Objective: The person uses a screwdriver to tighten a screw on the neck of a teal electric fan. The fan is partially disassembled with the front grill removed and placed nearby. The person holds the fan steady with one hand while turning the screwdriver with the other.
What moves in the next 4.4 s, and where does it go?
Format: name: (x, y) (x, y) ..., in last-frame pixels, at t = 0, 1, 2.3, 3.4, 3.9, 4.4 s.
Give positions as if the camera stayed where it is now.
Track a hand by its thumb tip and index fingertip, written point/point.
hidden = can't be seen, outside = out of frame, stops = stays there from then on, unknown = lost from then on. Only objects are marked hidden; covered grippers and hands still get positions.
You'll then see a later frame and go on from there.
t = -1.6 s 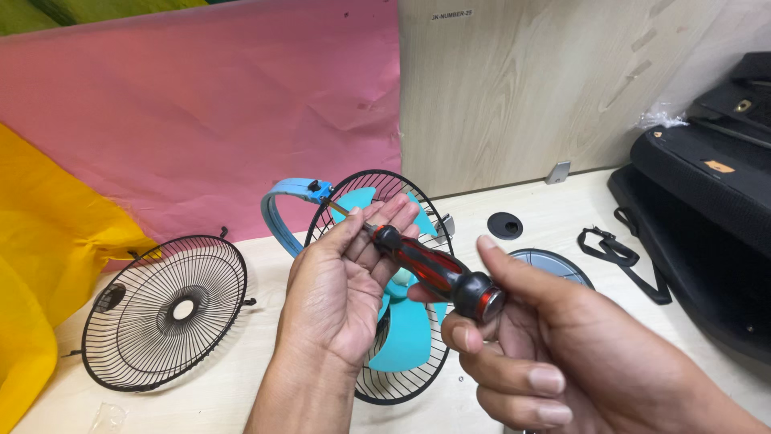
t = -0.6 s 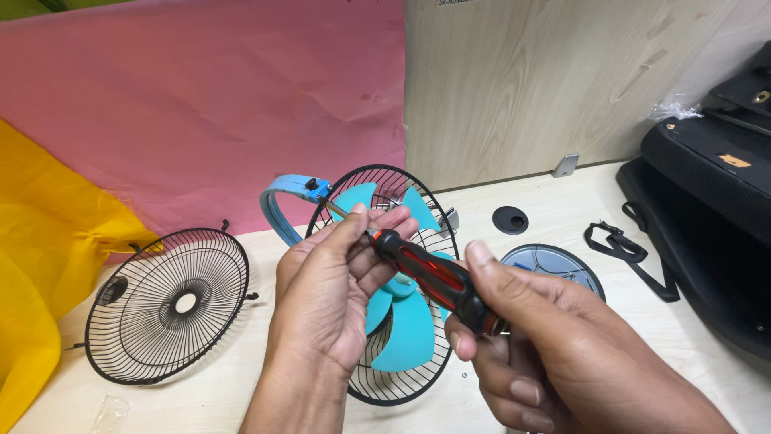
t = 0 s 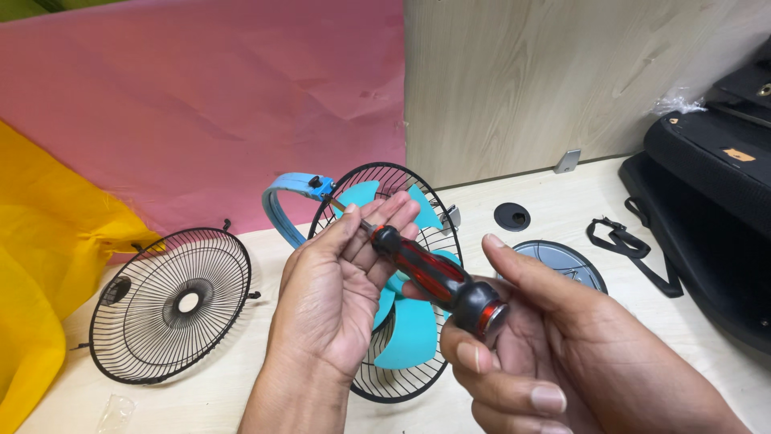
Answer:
red and black screwdriver: (422, 265) (432, 247) (422, 245) (426, 250) (424, 250) (420, 252)
right hand: (494, 252)/(483, 364) (513, 229)/(471, 314) (492, 276)/(477, 275) (481, 292)/(478, 249) (488, 291)/(478, 271) (469, 299)/(460, 264)

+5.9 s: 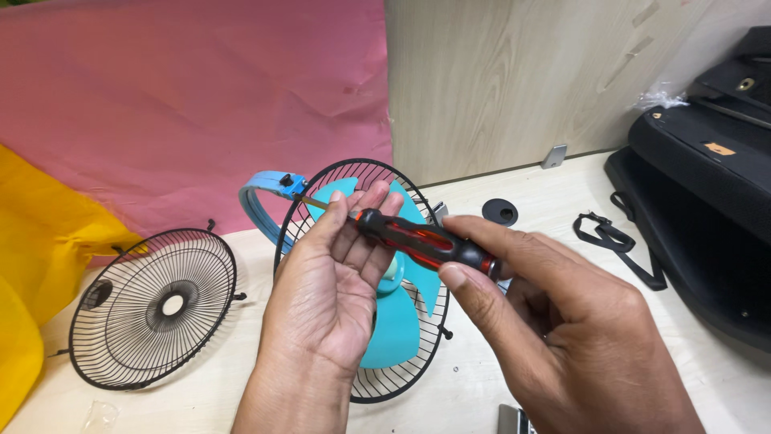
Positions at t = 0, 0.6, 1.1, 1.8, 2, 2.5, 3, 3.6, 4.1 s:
right hand: (456, 276)/(461, 232) (475, 258)/(468, 249) (446, 288)/(450, 217) (454, 286)/(462, 240) (456, 285)/(461, 259) (446, 293)/(457, 249) (462, 278)/(464, 294) (453, 282)/(450, 248) (466, 290)/(461, 277)

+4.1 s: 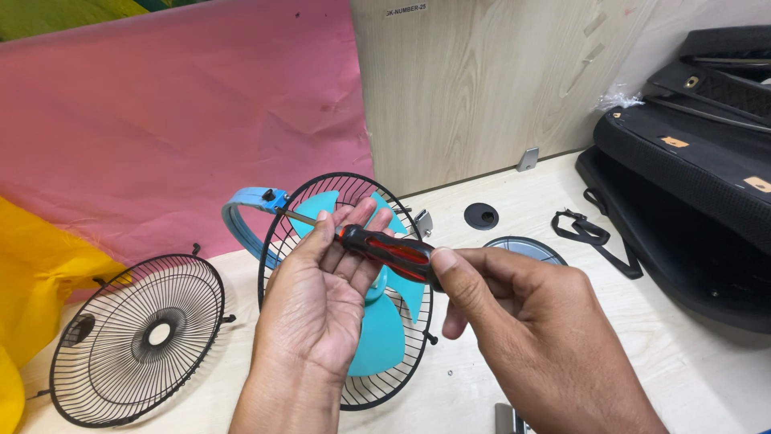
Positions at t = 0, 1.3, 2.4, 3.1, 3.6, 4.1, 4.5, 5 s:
red and black screwdriver: (383, 248) (377, 249) (373, 259) (369, 250) (376, 247) (371, 243) (362, 252) (368, 253)
left hand: (319, 212)/(346, 213) (315, 211)/(341, 210) (308, 212)/(341, 211) (311, 210)/(336, 212) stops
right hand: (451, 285)/(446, 274) (429, 283)/(439, 264) (425, 275)/(430, 306) (403, 298)/(408, 275) (428, 281)/(429, 256) (420, 276)/(435, 245) (407, 306)/(430, 266) (416, 277)/(427, 295)

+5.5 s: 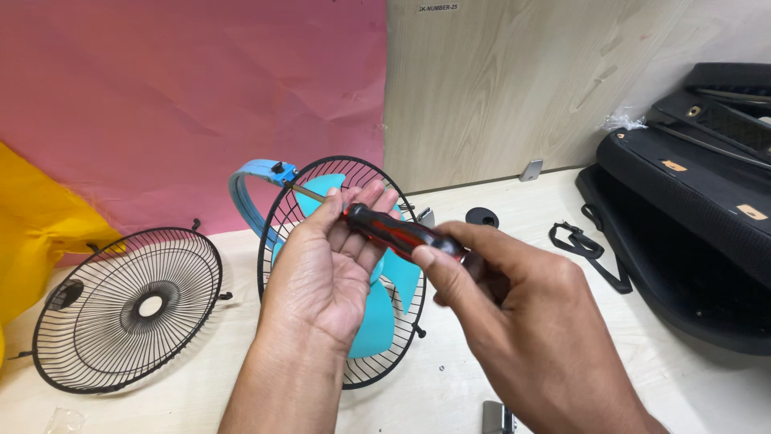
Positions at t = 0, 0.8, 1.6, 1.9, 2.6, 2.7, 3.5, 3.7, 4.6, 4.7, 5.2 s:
red and black screwdriver: (385, 230) (387, 228) (380, 248) (377, 239) (374, 234) (374, 236) (380, 235) (382, 226) (376, 242) stops
left hand: (330, 188)/(351, 191) (325, 187)/(349, 186) (320, 190)/(345, 185) (317, 189)/(343, 187) (316, 186)/(335, 192) (319, 186)/(343, 185) (318, 185)/(338, 187) (318, 189)/(339, 188) (323, 190)/(346, 189) (322, 188)/(338, 191) (318, 191)/(340, 191)
right hand: (434, 269)/(443, 248) (431, 265)/(438, 242) (430, 255)/(424, 286) (434, 239)/(413, 295) (414, 277)/(419, 253) (419, 267)/(418, 261) (426, 264)/(426, 255) (422, 278)/(430, 224) (409, 275)/(402, 270) (400, 282)/(412, 219) (423, 270)/(424, 261)

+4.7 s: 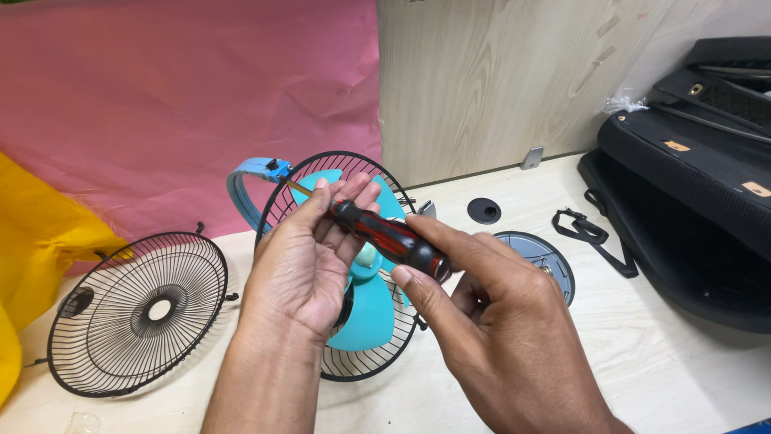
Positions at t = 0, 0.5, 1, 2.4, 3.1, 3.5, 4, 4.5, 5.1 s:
red and black screwdriver: (373, 229) (374, 231) (371, 235) (364, 243) (368, 234) (371, 230) (373, 231) (379, 227) (376, 233)
right hand: (394, 275)/(405, 212) (419, 262)/(421, 254) (423, 273)/(417, 269) (428, 254)/(410, 276) (425, 269)/(417, 271) (422, 252)/(409, 301) (410, 255)/(397, 237) (429, 259)/(428, 264) (429, 243)/(420, 276)

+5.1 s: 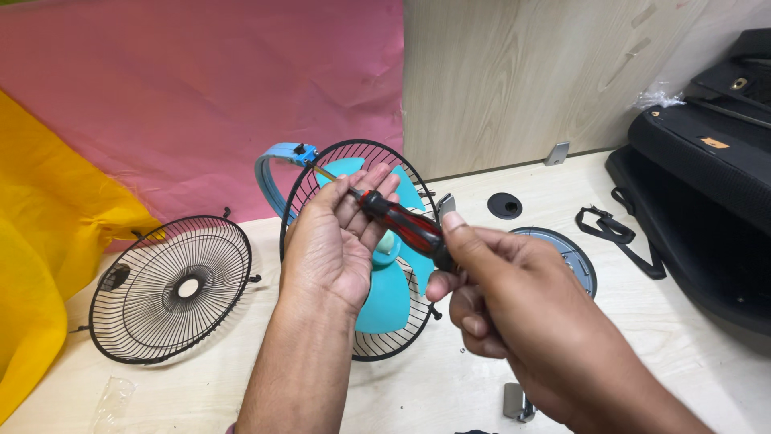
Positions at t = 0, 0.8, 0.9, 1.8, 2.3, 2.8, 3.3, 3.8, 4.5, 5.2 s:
red and black screwdriver: (398, 219) (399, 218) (396, 221) (390, 222) (391, 216) (388, 221) (395, 216) (397, 217) (383, 227) (391, 221)
right hand: (450, 230)/(440, 263) (440, 239)/(450, 253) (452, 238)/(454, 264) (449, 243)/(432, 286) (440, 267)/(438, 245) (448, 229)/(413, 277) (433, 247)/(430, 236) (441, 235)/(435, 258) (429, 269)/(421, 270) (442, 212)/(403, 270)

